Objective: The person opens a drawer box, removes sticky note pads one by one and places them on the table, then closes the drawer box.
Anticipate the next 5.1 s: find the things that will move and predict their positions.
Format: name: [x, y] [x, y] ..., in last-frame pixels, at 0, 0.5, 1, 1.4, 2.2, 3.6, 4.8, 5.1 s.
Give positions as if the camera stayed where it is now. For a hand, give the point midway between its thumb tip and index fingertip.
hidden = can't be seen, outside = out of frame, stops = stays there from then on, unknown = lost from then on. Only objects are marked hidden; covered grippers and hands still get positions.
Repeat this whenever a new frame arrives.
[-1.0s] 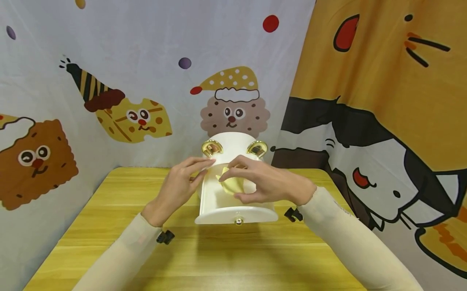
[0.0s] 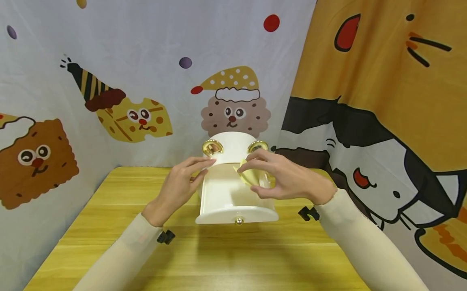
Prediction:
yellow sticky note pad: [250, 175] [264, 170] [275, 166] [283, 164] [291, 165] [296, 179] [291, 189] [290, 190]
right hand: [247, 183] [262, 175] [275, 170] [282, 167] [289, 165] [292, 177] [288, 188] [287, 190]

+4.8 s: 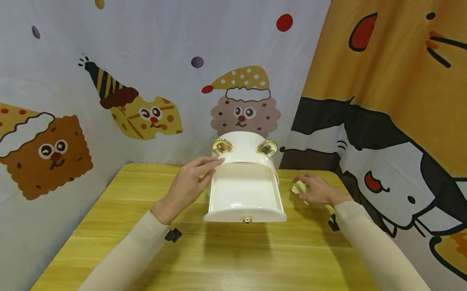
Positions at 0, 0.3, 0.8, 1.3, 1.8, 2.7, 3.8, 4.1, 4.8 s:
right hand: [297, 190] [296, 191] [295, 193] [294, 195] [295, 195] [295, 191] [288, 187] stops

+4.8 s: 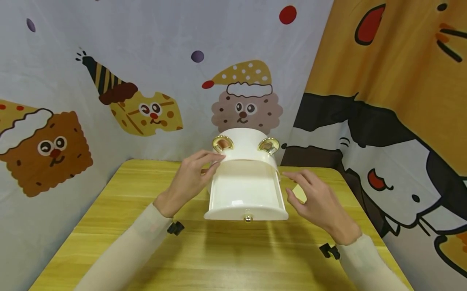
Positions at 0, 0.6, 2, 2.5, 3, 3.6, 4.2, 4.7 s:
right hand: [288, 185] [285, 189] [264, 217] [253, 226] [246, 228] [247, 224] [247, 224] [247, 219]

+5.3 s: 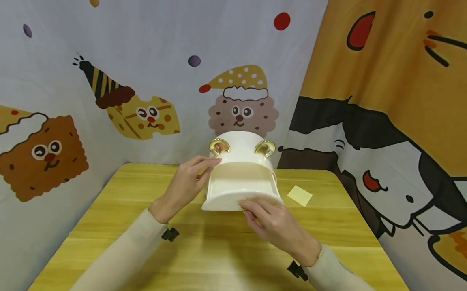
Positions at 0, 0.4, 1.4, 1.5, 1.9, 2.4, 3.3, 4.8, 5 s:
white arch-front drawer with gold knob: [242, 194] [242, 190] [242, 182] [242, 180] [241, 180] [242, 176] stops
right hand: [243, 210] [243, 205] [242, 195] [243, 193] [242, 190] [240, 185] [240, 181] [243, 192] [242, 193]

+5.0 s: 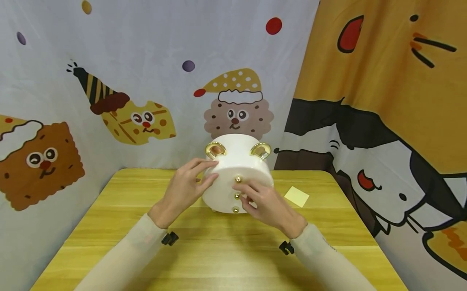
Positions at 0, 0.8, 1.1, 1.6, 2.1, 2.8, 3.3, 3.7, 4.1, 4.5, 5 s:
right hand: [239, 196] [238, 197] [236, 198] [236, 201] [236, 200] [236, 201] [236, 204] [237, 206] [237, 207] [237, 210] [238, 213]

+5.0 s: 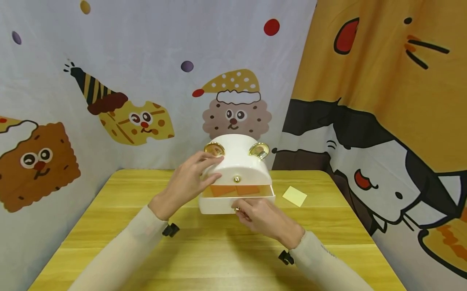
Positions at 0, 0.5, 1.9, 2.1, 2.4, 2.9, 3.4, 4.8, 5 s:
white rectangular drawer with gold knob: [236, 203] [236, 205] [237, 210] [238, 211] [238, 213] [238, 215] [239, 218] [239, 223] [239, 224]
right hand: [237, 212] [237, 216] [240, 225] [239, 227] [239, 230] [239, 233] [239, 237] [239, 243] [238, 245]

